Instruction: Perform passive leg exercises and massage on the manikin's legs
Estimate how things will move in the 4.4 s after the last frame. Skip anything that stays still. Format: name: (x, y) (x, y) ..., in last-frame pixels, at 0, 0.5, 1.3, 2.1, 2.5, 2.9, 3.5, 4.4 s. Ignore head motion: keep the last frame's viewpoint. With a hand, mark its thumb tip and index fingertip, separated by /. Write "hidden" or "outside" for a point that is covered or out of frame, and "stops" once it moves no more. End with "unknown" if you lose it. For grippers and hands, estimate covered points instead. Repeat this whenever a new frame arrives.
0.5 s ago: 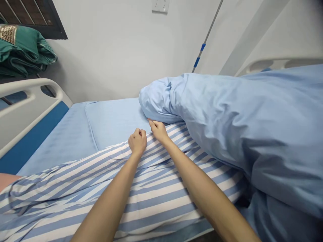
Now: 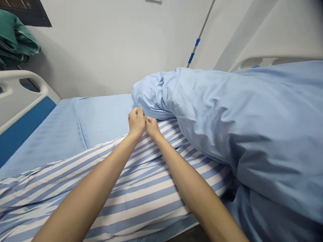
manikin leg in striped pajamas: (106, 155) (106, 154) (109, 155) (93, 164) (62, 177) (62, 177) (67, 176) (71, 172)
left hand: (140, 110)/(142, 117) (144, 122)/(145, 127) (68, 140)/(66, 152) (39, 167)/(50, 169) (33, 167)/(46, 168) (32, 169)/(44, 170) unknown
right hand: (143, 115)/(146, 125) (148, 112)/(149, 121) (157, 116)/(159, 122) (143, 121)/(143, 126) (14, 171)/(33, 178) (23, 172)/(39, 178) stops

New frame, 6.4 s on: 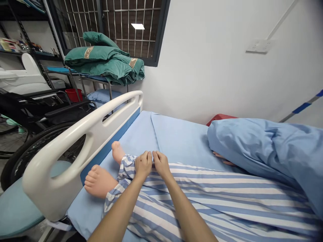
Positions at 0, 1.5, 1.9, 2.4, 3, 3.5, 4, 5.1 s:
manikin leg in striped pajamas: (181, 176) (184, 174) (186, 176) stops
left hand: (149, 153)/(150, 158) (155, 153)/(155, 158) (156, 153)/(156, 159) (165, 150)/(166, 158) (165, 151)/(167, 158) (168, 154)/(168, 161) (180, 151)/(181, 159) (181, 157)/(181, 164)
right hand: (153, 151)/(155, 160) (161, 145)/(163, 154) (165, 149)/(166, 158) (170, 148)/(170, 156) (171, 147)/(173, 156) (180, 150)/(179, 160) (186, 150)/(185, 159) (195, 151)/(195, 161)

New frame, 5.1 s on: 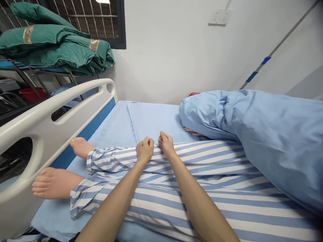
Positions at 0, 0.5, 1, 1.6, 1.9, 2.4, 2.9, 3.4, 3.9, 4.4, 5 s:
manikin leg in striped pajamas: (155, 156) (157, 155) (158, 157) (159, 156) (159, 154) (157, 154) (160, 155) (164, 153) (161, 153) (162, 153) (166, 153)
left hand: (150, 140)/(151, 146) (159, 132)/(160, 139) (158, 136)/(160, 141) (161, 138)/(162, 144) (165, 126)/(167, 132) (170, 134)/(173, 140) (172, 135)/(174, 141) (177, 129)/(178, 134) (178, 134)/(179, 140) (180, 135)/(180, 142) (191, 131)/(192, 137)
right hand: (160, 132)/(162, 140) (163, 131)/(164, 138) (162, 130)/(165, 137) (171, 131)/(171, 140) (175, 129)/(175, 138) (176, 130)/(177, 137) (184, 131)/(185, 140) (187, 130)/(186, 139) (185, 130)/(186, 138) (191, 132)/(193, 141) (196, 130)/(197, 138)

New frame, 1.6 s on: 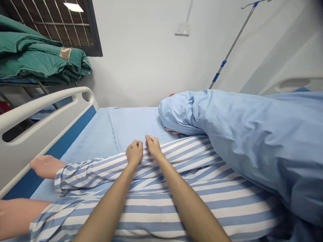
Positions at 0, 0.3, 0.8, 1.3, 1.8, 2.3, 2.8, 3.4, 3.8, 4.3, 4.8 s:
manikin leg in striped pajamas: (137, 161) (137, 160) (136, 160) (138, 161) (141, 158) (139, 158) (141, 159) (143, 158) (141, 158) (141, 159) (146, 158)
left hand: (139, 143)/(141, 149) (141, 130)/(143, 136) (147, 138)/(151, 143) (149, 139)/(152, 144) (153, 132)/(154, 137) (155, 136)/(157, 142) (157, 138)/(158, 144) (165, 132)/(167, 138) (165, 135)/(167, 141) (167, 136)/(168, 142) (176, 133)/(177, 139)
right hand: (146, 135)/(148, 144) (150, 133)/(151, 141) (152, 133)/(153, 140) (158, 134)/(161, 142) (161, 132)/(161, 141) (159, 132)/(162, 140) (165, 133)/(168, 142) (169, 131)/(171, 138) (169, 130)/(172, 137) (176, 130)/(177, 137) (179, 128)/(177, 135)

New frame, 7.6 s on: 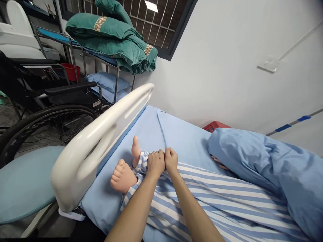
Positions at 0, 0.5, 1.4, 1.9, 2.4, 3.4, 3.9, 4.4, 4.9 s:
manikin leg in striped pajamas: (186, 177) (191, 176) (193, 177) (196, 178) (194, 177) (197, 177) (197, 177) (198, 179) (201, 178)
left hand: (161, 154)/(162, 155) (161, 155)/(161, 155) (162, 155)/(161, 155) (168, 144)/(166, 152) (165, 149)/(165, 155) (175, 148)/(173, 156) (174, 150)/(174, 157) (175, 151)/(175, 159) (185, 148)/(184, 156)
right hand: (165, 147)/(167, 155) (166, 148)/(167, 156) (167, 148)/(168, 157) (170, 147)/(170, 155) (170, 148)/(170, 156) (178, 149)/(177, 157) (179, 149)/(179, 156) (182, 150)/(182, 159) (188, 151)/(186, 158)

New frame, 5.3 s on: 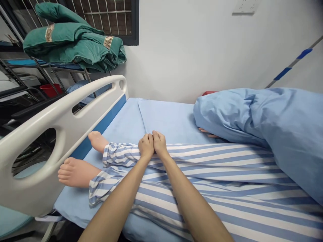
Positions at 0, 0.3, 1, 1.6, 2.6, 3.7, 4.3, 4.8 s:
manikin leg in striped pajamas: (168, 155) (167, 156) (168, 155) (170, 155) (167, 156) (171, 156) (174, 155) (176, 156)
left hand: (150, 136)/(152, 141) (150, 136)/(152, 140) (154, 139)/(154, 144) (161, 130)/(163, 139) (162, 134)/(163, 141) (174, 133)/(176, 141) (176, 137)/(175, 144) (187, 128)/(188, 136)
right hand: (154, 132)/(155, 139) (153, 132)/(154, 140) (161, 133)/(160, 140) (166, 130)/(164, 138) (173, 133)/(173, 142) (178, 131)/(176, 139) (190, 132)/(191, 142) (193, 131)/(191, 139)

